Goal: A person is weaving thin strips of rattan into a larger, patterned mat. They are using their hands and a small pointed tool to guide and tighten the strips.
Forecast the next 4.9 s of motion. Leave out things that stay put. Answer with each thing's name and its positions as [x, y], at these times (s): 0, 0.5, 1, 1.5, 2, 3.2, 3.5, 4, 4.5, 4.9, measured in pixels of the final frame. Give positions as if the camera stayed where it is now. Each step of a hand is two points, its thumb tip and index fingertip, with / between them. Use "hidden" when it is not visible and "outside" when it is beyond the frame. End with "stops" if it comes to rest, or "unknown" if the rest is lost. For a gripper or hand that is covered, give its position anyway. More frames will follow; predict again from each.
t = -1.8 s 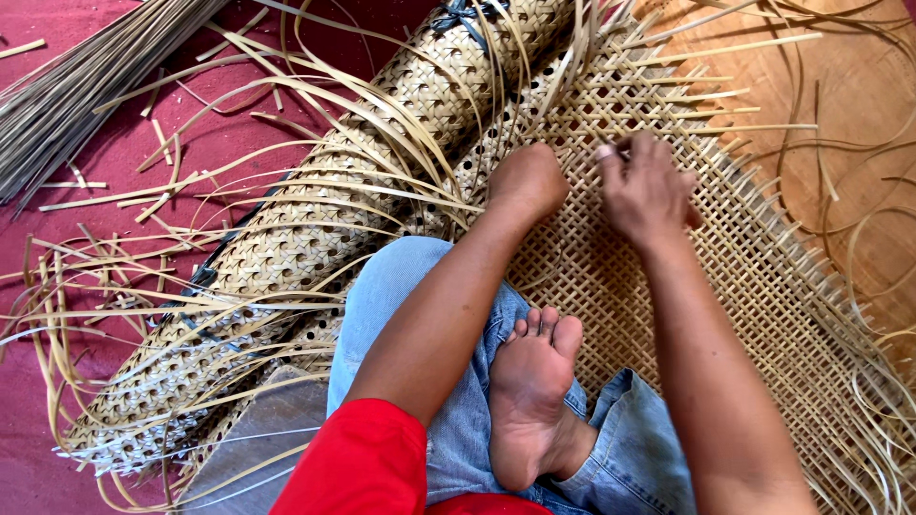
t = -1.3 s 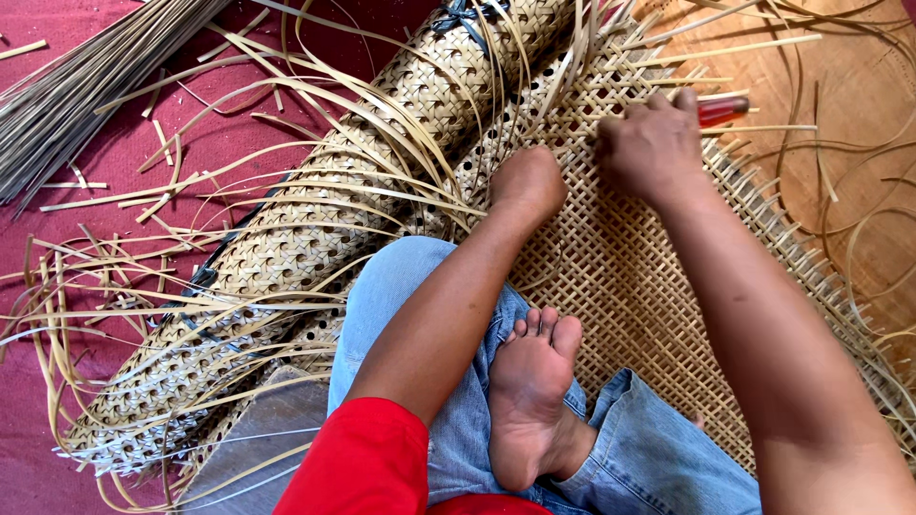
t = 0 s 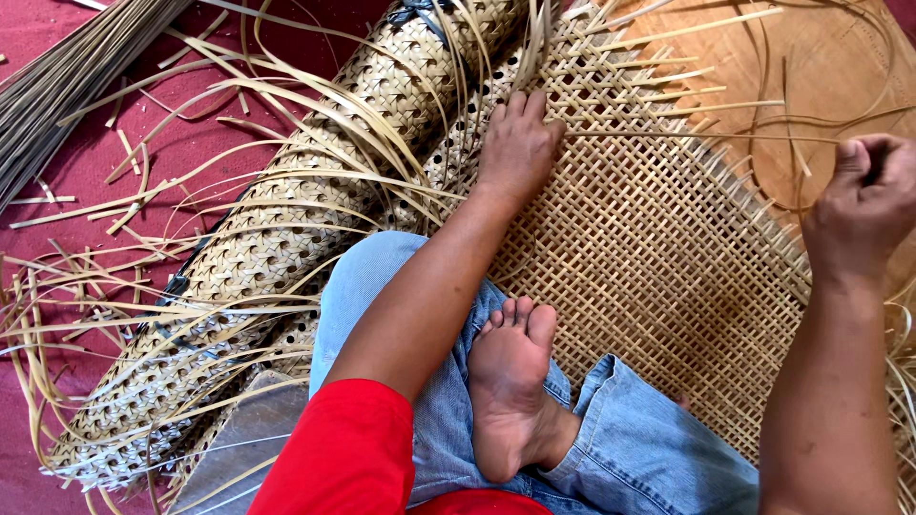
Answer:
red-handled pointed weaving tool: [859, 179] [633, 147] [615, 121] [673, 87] [620, 136] [642, 120] [650, 117] [715, 101] [676, 122] [714, 133]
thin rattan strip: [704, 134] [579, 146] [563, 142] [561, 142] [581, 131] [590, 149] [590, 146] [588, 145] [603, 132] [663, 119]
left hand: [553, 144]/[550, 140] [562, 166]/[549, 167] [552, 171]/[540, 172] [544, 166]/[543, 172] [560, 149]/[562, 152] [580, 167]/[572, 157] [565, 170]/[567, 169] [564, 178]/[569, 175] [574, 154]/[586, 154] [617, 120]/[612, 122]
right hand: [857, 140]/[852, 153] [598, 141]/[598, 141] [576, 143]/[597, 134] [590, 120]/[610, 124] [600, 121]/[609, 132] [588, 140]/[613, 139] [589, 136]/[630, 139] [649, 109]/[648, 110] [620, 124]/[638, 94] [688, 122]/[698, 130]

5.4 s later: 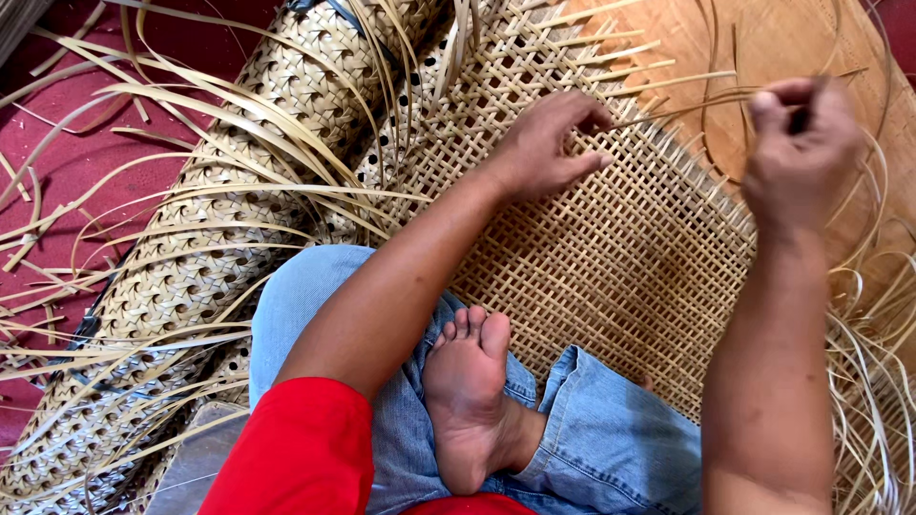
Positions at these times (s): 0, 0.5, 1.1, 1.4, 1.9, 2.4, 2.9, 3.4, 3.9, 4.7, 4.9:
red-handled pointed weaving tool: [799, 129] [623, 103] [689, 83] [685, 65] [626, 113] [803, 112] [719, 105] [704, 96] [721, 105] [659, 101] [692, 103]
thin rattan strip: [716, 102] [566, 125] [574, 119] [576, 122] [595, 109] [729, 81] [607, 109] [609, 107] [615, 106] [629, 102] [647, 101]
left hand: [608, 159]/[610, 128] [554, 144]/[552, 136] [544, 148]/[556, 154] [545, 145]/[556, 152] [571, 115]/[584, 110] [612, 153]/[640, 90] [592, 117]/[581, 130] [599, 121]/[581, 135] [606, 112]/[590, 121] [614, 108]/[606, 114] [606, 121]/[600, 118]
right hand: [761, 94]/[767, 101] [569, 123]/[601, 125] [623, 102]/[625, 106] [612, 101]/[617, 104] [610, 106]/[618, 114] [776, 75]/[784, 91] [641, 100]/[657, 105] [634, 109]/[651, 114] [638, 96]/[656, 102] [629, 98]/[642, 106] [675, 89]/[670, 91]

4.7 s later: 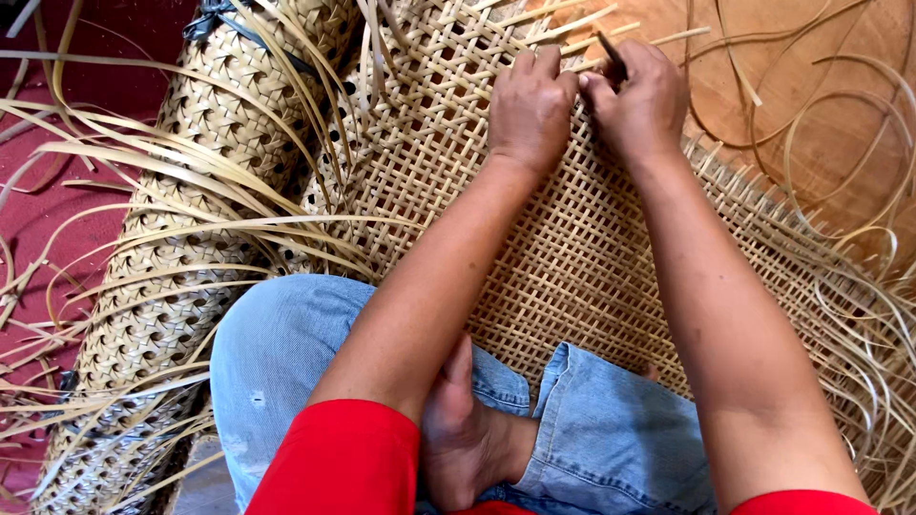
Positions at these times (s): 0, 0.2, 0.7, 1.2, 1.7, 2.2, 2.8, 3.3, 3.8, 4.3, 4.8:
red-handled pointed weaving tool: [621, 72] [660, 67] [696, 90] [735, 241] [654, 356] [648, 354] [649, 361] [597, 391] [619, 354] [458, 199] [466, 151]
thin rattan strip: [581, 80] [599, 76] [730, 49] [689, 60] stops
thin rattan strip: hidden hidden hidden hidden [332, 179] [344, 142] [366, 164] [598, 387] [436, 341] [394, 195] [341, 200]
left hand: [572, 86]/[565, 93] [564, 103]/[556, 100] [512, 179]/[501, 98] [410, 225]/[399, 195] [357, 199]/[338, 188] [326, 164]/[344, 148] [405, 189]/[410, 205] [533, 300]/[535, 295] [344, 315]/[333, 310] [410, 179]/[406, 172] [346, 203]/[339, 215]
right hand: [588, 72]/[602, 79] [640, 54]/[633, 57] [712, 26]/[715, 36] [767, 199]/[745, 179] [636, 309]/[633, 320] [630, 309]/[630, 321] [627, 319]/[627, 329] [569, 336]/[563, 319] [574, 299]/[574, 303] [402, 194]/[432, 186] [396, 167]/[417, 157]

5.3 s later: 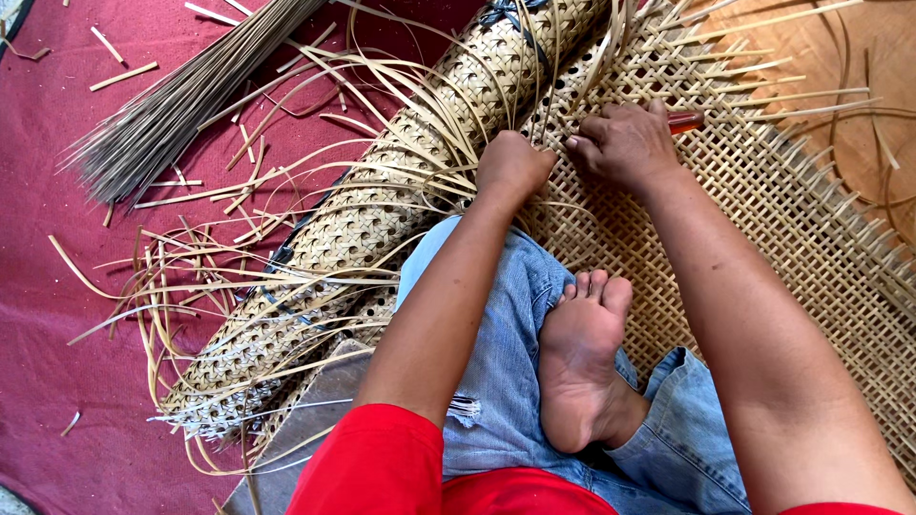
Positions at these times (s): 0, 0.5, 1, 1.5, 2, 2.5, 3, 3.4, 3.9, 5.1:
red-handled pointed weaving tool: [640, 129] [640, 127] [648, 123] [638, 136] [699, 178] [889, 242] [865, 404] [819, 427] [723, 378] [679, 223]
thin rattan strip: [555, 146] [555, 144] [556, 144] [563, 136] [621, 149] [723, 162] [650, 182] hidden hidden [624, 212]
left hand: [549, 156]/[539, 171] [549, 157]/[538, 163] [546, 161]/[549, 163] [539, 152]/[547, 152] [554, 120]/[549, 117] [540, 167]/[540, 154] [420, 248]/[371, 161] [411, 245]/[366, 164] [398, 195]/[378, 151] [613, 217]/[606, 212]
right hand: [568, 144]/[589, 147] [568, 142]/[587, 143] [572, 136]/[590, 133] [567, 137]/[597, 125] [674, 164]/[677, 171] [876, 218]/[871, 232] [812, 378]/[840, 388] [774, 400]/[800, 408] [677, 360]/[710, 343] [641, 220]/[642, 215]

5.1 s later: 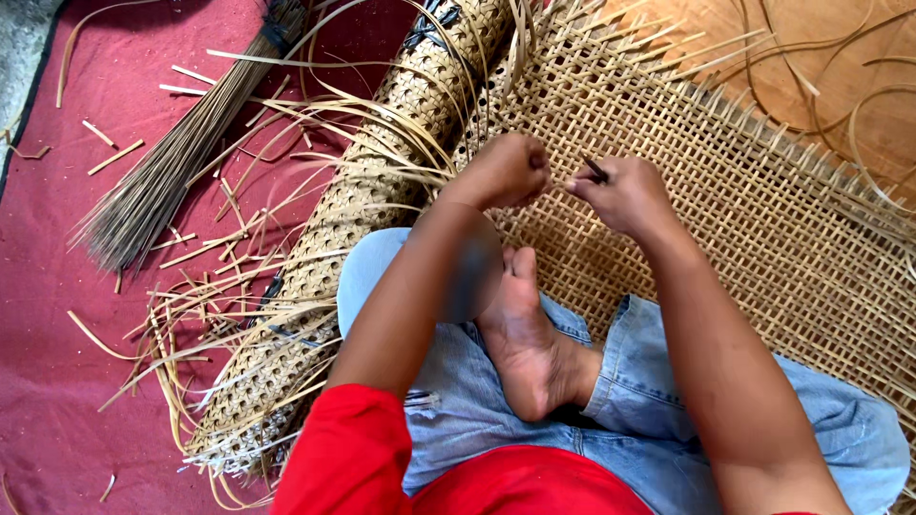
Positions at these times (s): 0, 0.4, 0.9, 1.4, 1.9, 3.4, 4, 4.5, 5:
red-handled pointed weaving tool: [607, 182] [554, 141] [549, 171] [586, 93] [585, 109] [570, 117] [609, 100] [619, 91] [647, 94]
thin rattan strip: [558, 183] [519, 151] [510, 158] [511, 141] [524, 133] [536, 138] [526, 132] [537, 119] [586, 95]
left hand: [550, 190]/[545, 187] [510, 152]/[502, 160] [504, 163]/[504, 167] [511, 154]/[506, 160] [508, 145]/[514, 141] [534, 160]/[520, 165] [517, 158]/[517, 155] [524, 145]/[527, 161] [534, 117]/[548, 135]
right hand: [574, 187]/[575, 182] [525, 154]/[529, 150] [523, 166]/[514, 151] [543, 118]/[545, 116] [537, 126]/[542, 101] [547, 138]/[553, 138] [553, 103]/[577, 113] [563, 104]/[583, 115] [627, 88]/[633, 96]

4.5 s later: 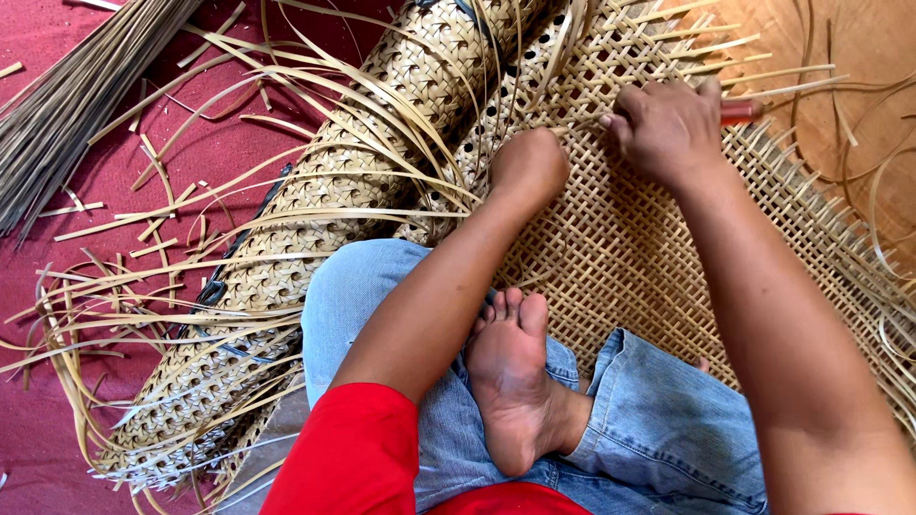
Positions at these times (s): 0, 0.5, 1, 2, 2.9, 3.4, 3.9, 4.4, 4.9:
red-handled pointed weaving tool: [681, 114] [711, 123] outside [632, 116] [719, 92] [674, 130] outside [672, 105] [742, 115]
thin rattan strip: [575, 129] [643, 111] [772, 101] [583, 143] [580, 122] [631, 115] [820, 96] [616, 137] [612, 136]
left hand: [553, 157]/[552, 177] [576, 130]/[591, 158] [576, 130]/[570, 138] [562, 159]/[566, 164] [582, 141]/[582, 168] [595, 143]/[609, 133] [654, 180]/[684, 109] [602, 172]/[597, 178] [584, 173]/[595, 177]
right hand: [609, 115]/[628, 133] [686, 108]/[695, 122] outside [586, 136]/[605, 135] [627, 115]/[644, 119] [653, 116]/[658, 127] outside [620, 131]/[647, 125] [669, 114]/[685, 118]

